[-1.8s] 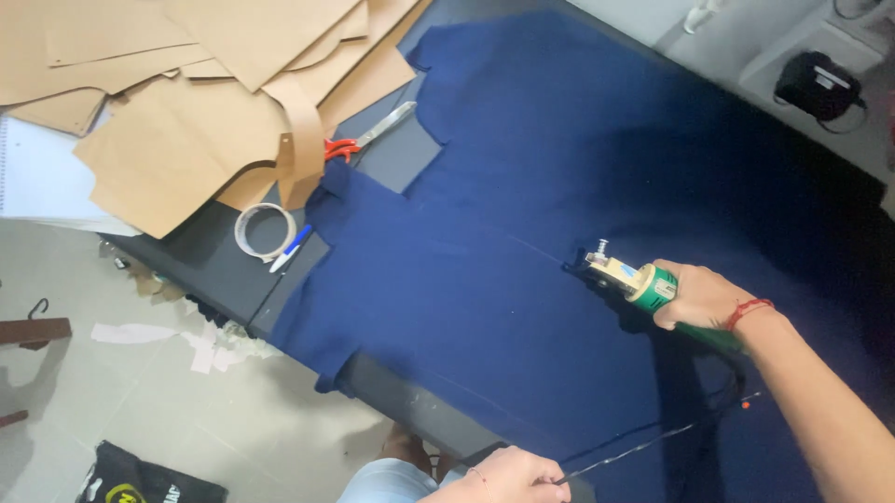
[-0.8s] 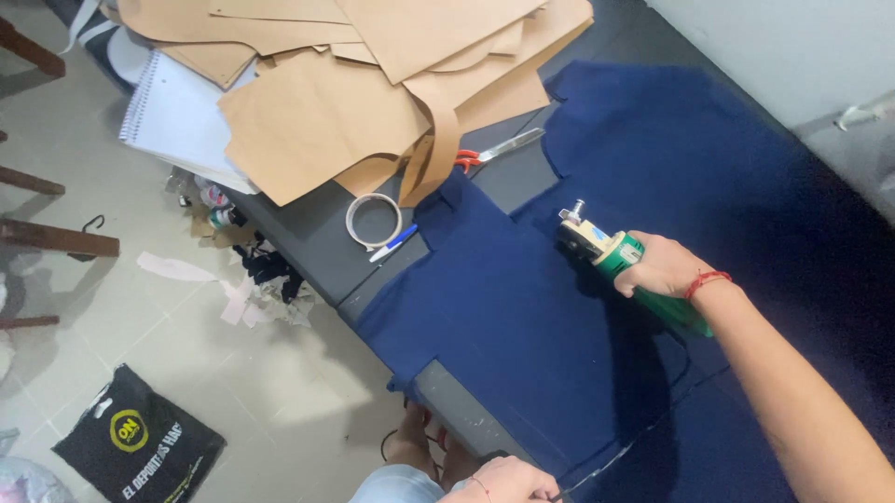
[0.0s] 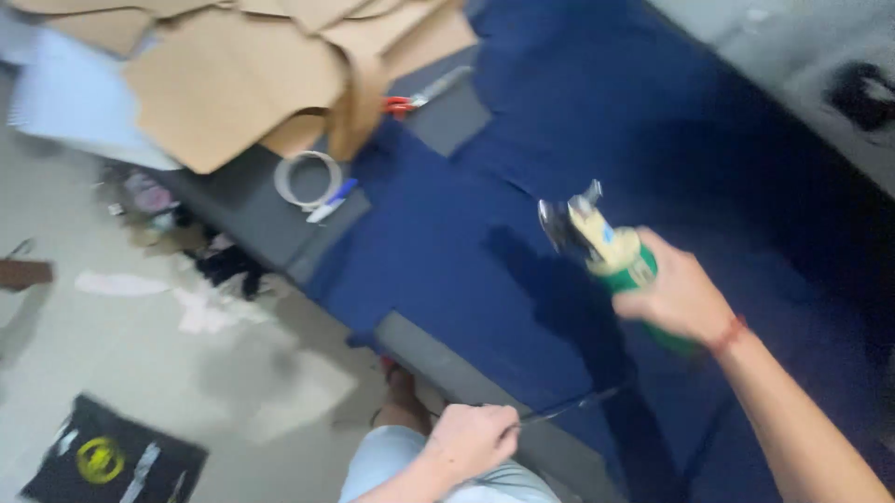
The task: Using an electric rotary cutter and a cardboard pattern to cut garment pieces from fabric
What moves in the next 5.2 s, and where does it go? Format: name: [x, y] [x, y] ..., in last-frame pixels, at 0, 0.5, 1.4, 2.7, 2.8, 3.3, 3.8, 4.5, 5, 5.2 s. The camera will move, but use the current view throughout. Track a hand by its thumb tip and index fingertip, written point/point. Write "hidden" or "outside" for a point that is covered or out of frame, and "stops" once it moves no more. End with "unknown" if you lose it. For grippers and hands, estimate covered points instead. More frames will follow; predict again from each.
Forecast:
green electric rotary cutter: [618, 260] outside outside [586, 407] [573, 396] [493, 347] [470, 387] [459, 325] [409, 266] [380, 244]
left hand: [513, 430]/[503, 432] outside outside [516, 421]/[523, 422] [513, 419]/[520, 421] [500, 423]/[508, 413] [391, 329]/[405, 323] [391, 330]/[400, 325] [387, 325]/[401, 324] [366, 307]/[381, 304]
right hand: [621, 307]/[614, 253] outside outside [590, 449]/[583, 401] [579, 439]/[571, 395] [500, 388]/[501, 346] [444, 403]/[475, 383] [444, 354]/[461, 327] [400, 299]/[416, 274] [374, 276]/[394, 253]

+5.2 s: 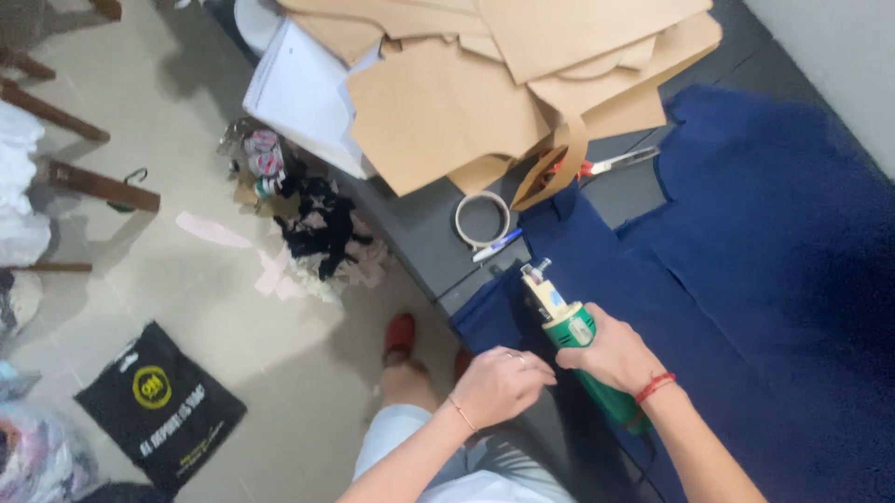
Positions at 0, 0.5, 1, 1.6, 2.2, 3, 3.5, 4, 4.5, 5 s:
green electric rotary cutter: [568, 326] [524, 356] [509, 319] [571, 243] [559, 355] [588, 379] [795, 393] [746, 372] [719, 353] [701, 352]
navy fabric garment piece: [678, 363] [678, 363] [678, 363] [678, 363] [678, 363] [678, 363] [660, 391] [634, 416] [625, 434] [625, 435]
long navy fabric scrap: hidden [490, 296] [490, 296] [481, 290] [317, 292] hidden hidden hidden hidden hidden
left hand: [537, 382]/[552, 383] [481, 268]/[493, 259] [476, 273]/[485, 268] [461, 269]/[473, 271] [270, 194]/[268, 214] [347, 292]/[332, 297] [606, 443]/[622, 445] [586, 400]/[595, 417] [626, 387]/[645, 369] [624, 390]/[641, 370]
right hand: [561, 359]/[575, 337] [498, 350]/[520, 354] [491, 295]/[505, 321] [553, 220]/[571, 245] [533, 347]/[545, 344] [555, 390]/[589, 365] [774, 422]/[783, 377] [766, 415]/[739, 370] [742, 388]/[713, 351] [719, 387]/[697, 348]

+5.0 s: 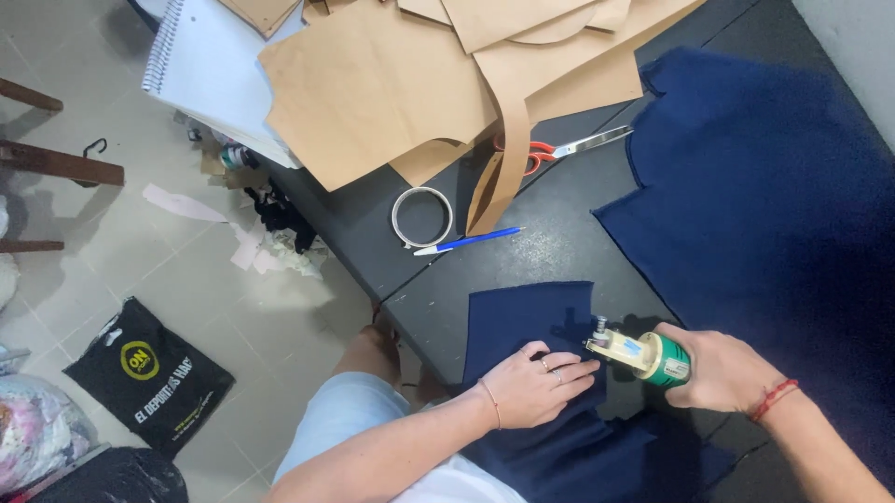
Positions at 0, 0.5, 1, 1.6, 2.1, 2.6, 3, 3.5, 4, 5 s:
green electric rotary cutter: [657, 359] [636, 364] [604, 357] [588, 329] outside hidden hidden hidden outside outside
roll of masking tape: [422, 218] [422, 218] [422, 218] [422, 218] [422, 218] [422, 218] [422, 218] [416, 275] [427, 370] [440, 373]
blue pen with white cap: [468, 240] [468, 240] [468, 240] [468, 240] [468, 240] [468, 240] [468, 240] [580, 334] [580, 412] [600, 416]
navy fabric garment piece: [580, 430] [568, 411] [554, 409] [581, 438] stops
small navy fabric scrap: hidden hidden hidden hidden [595, 302] [446, 330] hidden hidden hidden hidden
left hand: [570, 401]/[591, 379] [535, 343]/[542, 338] [530, 342]/[536, 337] [530, 346]/[538, 337] [601, 314]/[582, 264] [435, 326]/[425, 315] [251, 236]/[228, 218] [385, 281]/[372, 297] [394, 389]/[378, 393] [415, 381]/[400, 386]
right hand: [670, 400]/[654, 354] [637, 405]/[635, 361] [592, 390]/[603, 360] [571, 356]/[589, 331] outside/[728, 501] unknown

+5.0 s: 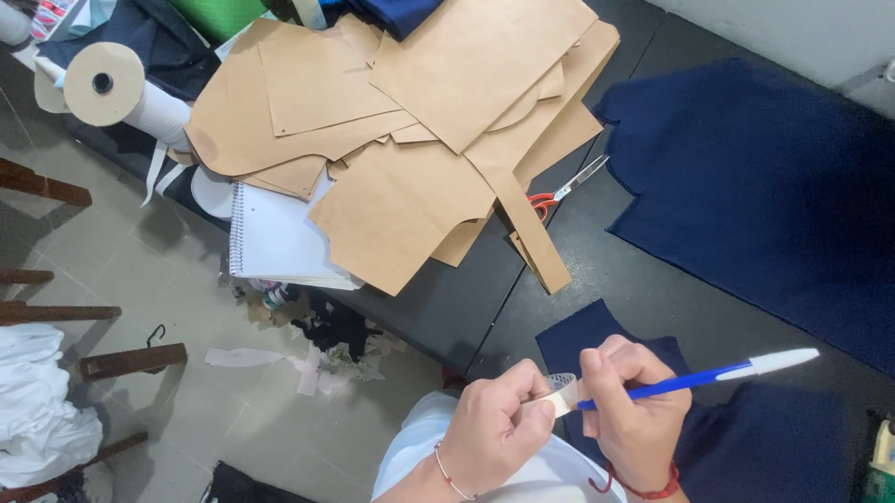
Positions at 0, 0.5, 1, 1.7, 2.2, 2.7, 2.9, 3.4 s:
roll of masking tape: [554, 398] [513, 344] [501, 313] [489, 281] [489, 281] [489, 281] [489, 281] hidden
blue pen with white cap: [696, 379] [584, 414] [609, 444] [634, 341] [718, 413] outside [820, 327] outside
navy fabric garment piece: [702, 430] [702, 430] [702, 430] [702, 430] [686, 424] [704, 349] [664, 309] outside
small masking tape label: hidden hidden [568, 397] [609, 363] [609, 363] hidden hidden hidden
left hand: [547, 402]/[535, 413] [527, 356]/[522, 368] [504, 312]/[506, 315] [569, 371]/[545, 334] [649, 446]/[630, 435] unknown
right hand: [589, 348]/[590, 389] [551, 363]/[550, 356] [588, 390]/[588, 398] [635, 347]/[662, 325] [691, 408]/[716, 422] [843, 350]/[808, 329] [742, 334]/[765, 248] outside

